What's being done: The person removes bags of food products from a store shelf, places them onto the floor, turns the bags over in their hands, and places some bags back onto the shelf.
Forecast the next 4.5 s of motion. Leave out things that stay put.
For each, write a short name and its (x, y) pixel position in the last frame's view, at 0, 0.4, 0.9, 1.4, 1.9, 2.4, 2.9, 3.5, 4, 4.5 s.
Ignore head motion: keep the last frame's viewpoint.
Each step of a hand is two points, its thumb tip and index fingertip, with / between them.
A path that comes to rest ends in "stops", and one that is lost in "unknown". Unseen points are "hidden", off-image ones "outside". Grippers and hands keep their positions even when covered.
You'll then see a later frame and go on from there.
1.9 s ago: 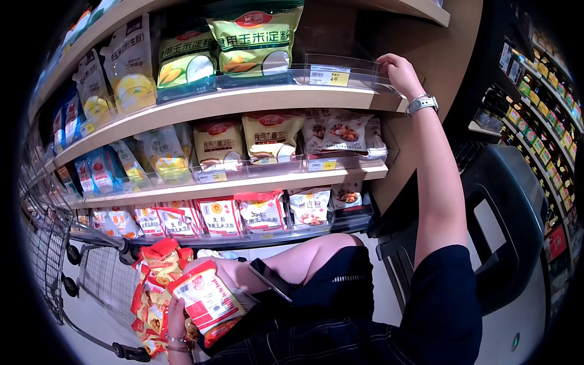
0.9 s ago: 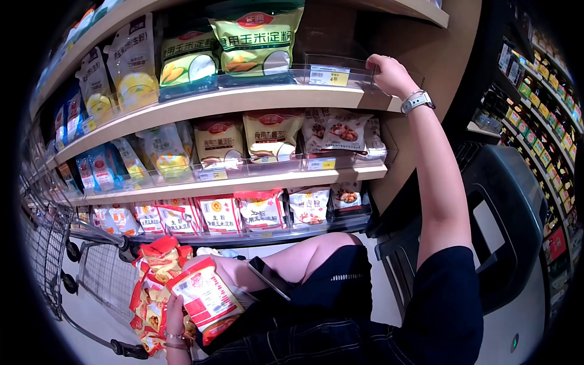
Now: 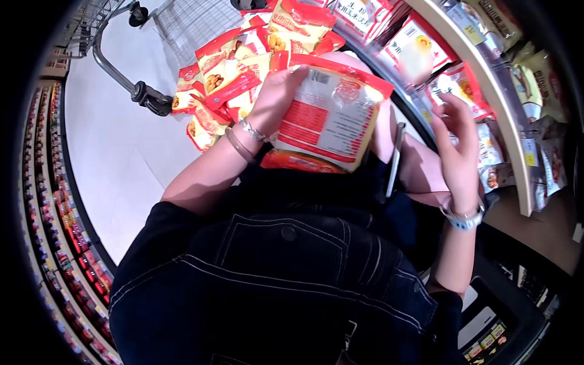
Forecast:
red and yellow starch bag: (327, 114) (332, 121) (332, 121) (332, 121) (342, 146) (346, 147) (356, 151) (481, 178) (448, 157) (425, 157)
red and yellow starch bag: (222, 68) (222, 68) (224, 74) (242, 9) (307, 107) (314, 82) stops
left hand: (306, 65)/(318, 78) (258, 49)/(266, 49) (200, 51)/(206, 57) outside (272, 176)/(278, 173) (327, 127)/(335, 104) (346, 170)/(349, 147) (439, 172)/(450, 140) (441, 113)/(426, 115) (408, 57)/(403, 76)
right hand: (437, 118)/(442, 96) (405, 109)/(398, 103) (413, 134)/(403, 125) (405, 146)/(382, 144) (385, 143)/(366, 133) (401, 131)/(391, 117) (416, 148)/(409, 132) (528, 185)/(512, 171) (507, 189)/(494, 194) (517, 158)/(491, 148)

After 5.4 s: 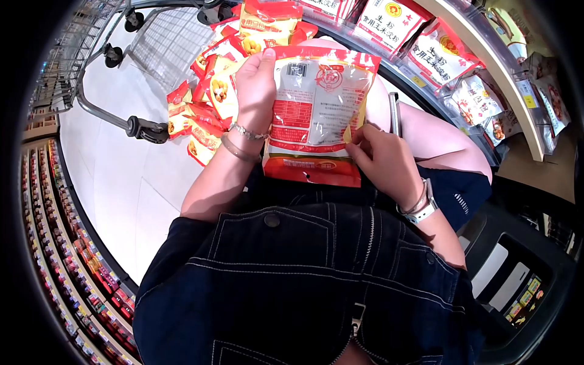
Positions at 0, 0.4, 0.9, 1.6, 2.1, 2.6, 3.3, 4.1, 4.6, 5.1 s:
red and yellow starch bag: (317, 114) (319, 115) (326, 116) (325, 123) stops
red and yellow starch bag: (221, 89) (221, 89) (221, 89) (238, 87) (238, 89) (162, 27) (267, 122) (316, 105) (312, 120) (318, 124)
left hand: (269, 50)/(282, 57) (269, 50)/(280, 57) (273, 50)/(282, 61) (211, 77)/(203, 77) (210, 75)/(215, 77) unknown
right hand: (352, 147)/(360, 145) (364, 147)/(368, 152) (368, 127)/(368, 138) (385, 139)/(381, 132) (383, 141)/(379, 136) (418, 124)/(405, 118) (381, 52)/(364, 55) (375, 53)/(373, 64) (365, 60)/(363, 75) (396, 92)/(390, 81)

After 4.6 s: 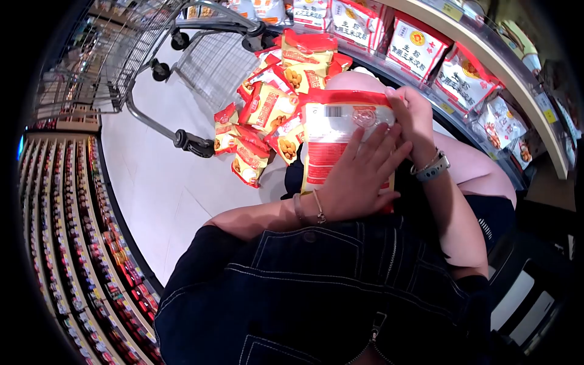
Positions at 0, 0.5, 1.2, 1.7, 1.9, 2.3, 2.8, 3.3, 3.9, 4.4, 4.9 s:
red and yellow starch bag: (345, 146) (351, 150) (351, 150) (351, 150) (351, 150) (351, 150) (351, 150) (356, 96) (338, 110) (356, 111) (353, 132)
red and yellow starch bag: (267, 108) (271, 105) (244, 60) (369, 149) (373, 142) (366, 166) (358, 164) (357, 165) (347, 174) (352, 185) (358, 230)
left hand: (396, 192)/(409, 143) (246, 89)/(239, 87) (218, 64)/(220, 60) (340, 220)/(351, 215) (362, 197)/(380, 189) (341, 141)/(337, 99) (329, 119)/(322, 100) (319, 113)/(301, 86) (333, 172)/(332, 144) (338, 196)/(340, 156) (330, 173)/(346, 172)
right hand: (389, 91)/(389, 105) (418, 120)/(414, 109) (442, 160)/(422, 160) (395, 137)/(381, 121) (393, 161)/(378, 132) (385, 189)/(374, 149) (400, 150)/(393, 145) (402, 141)/(397, 148) (391, 145)/(390, 154) (408, 158)/(402, 165) (450, 132)/(408, 134)

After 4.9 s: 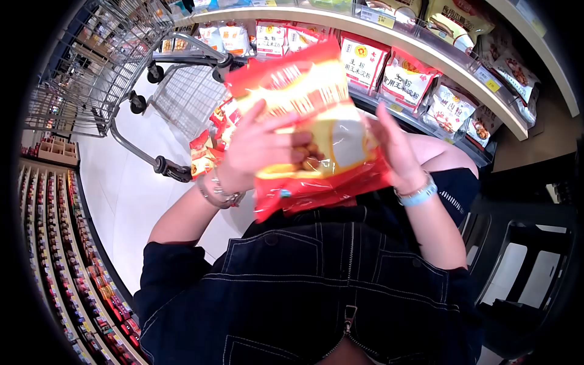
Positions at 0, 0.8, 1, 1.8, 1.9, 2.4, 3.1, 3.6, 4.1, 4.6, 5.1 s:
red and yellow starch bag: (306, 128) (304, 167) (305, 164) (504, 160) (523, 174) hidden hidden hidden hidden hidden hidden
red and yellow starch bag: (319, 201) (253, 158) (255, 159) (521, 131) (541, 151) hidden hidden hidden hidden hidden hidden
left hand: (288, 155)/(299, 150) (279, 187)/(282, 175) (294, 184)/(295, 166) (484, 137)/(522, 114) (514, 148)/(548, 129) unknown
right hand: (375, 105)/(344, 116) (322, 172)/(332, 132) (320, 167)/(323, 143) (471, 150)/(478, 134) (493, 151)/(506, 140) unknown

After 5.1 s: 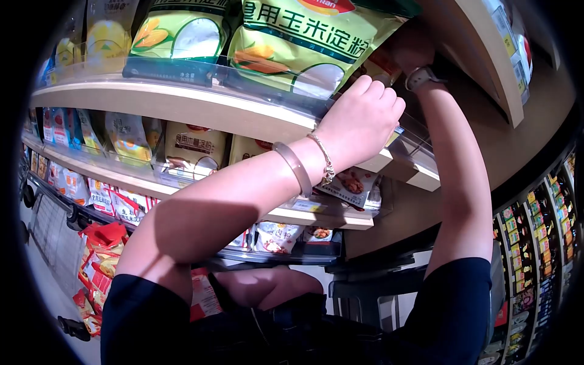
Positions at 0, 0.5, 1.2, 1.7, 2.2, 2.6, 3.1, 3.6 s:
red and yellow starch bag: (203, 294) (203, 294) (203, 294) (159, 321) (148, 328) (129, 317) (155, 354) (109, 293)
red and yellow starch bag: hidden hidden (163, 321) (189, 317) (174, 329) (156, 330) (157, 332) (140, 324)
left hand: (391, 123)/(387, 112) (389, 120)/(385, 113) (144, 261)/(142, 248) (148, 327)/(139, 317) (148, 328)/(145, 316) (144, 331)/(142, 316) (153, 335)/(150, 321) (123, 335)/(108, 321)
right hand: (379, 46)/(385, 36) (362, 71)/(365, 66) (336, 270)/(349, 222) (204, 316)/(206, 295) (180, 321)/(181, 304) (157, 325)/(153, 313) (169, 304)/(169, 299) (155, 332)/(139, 311)

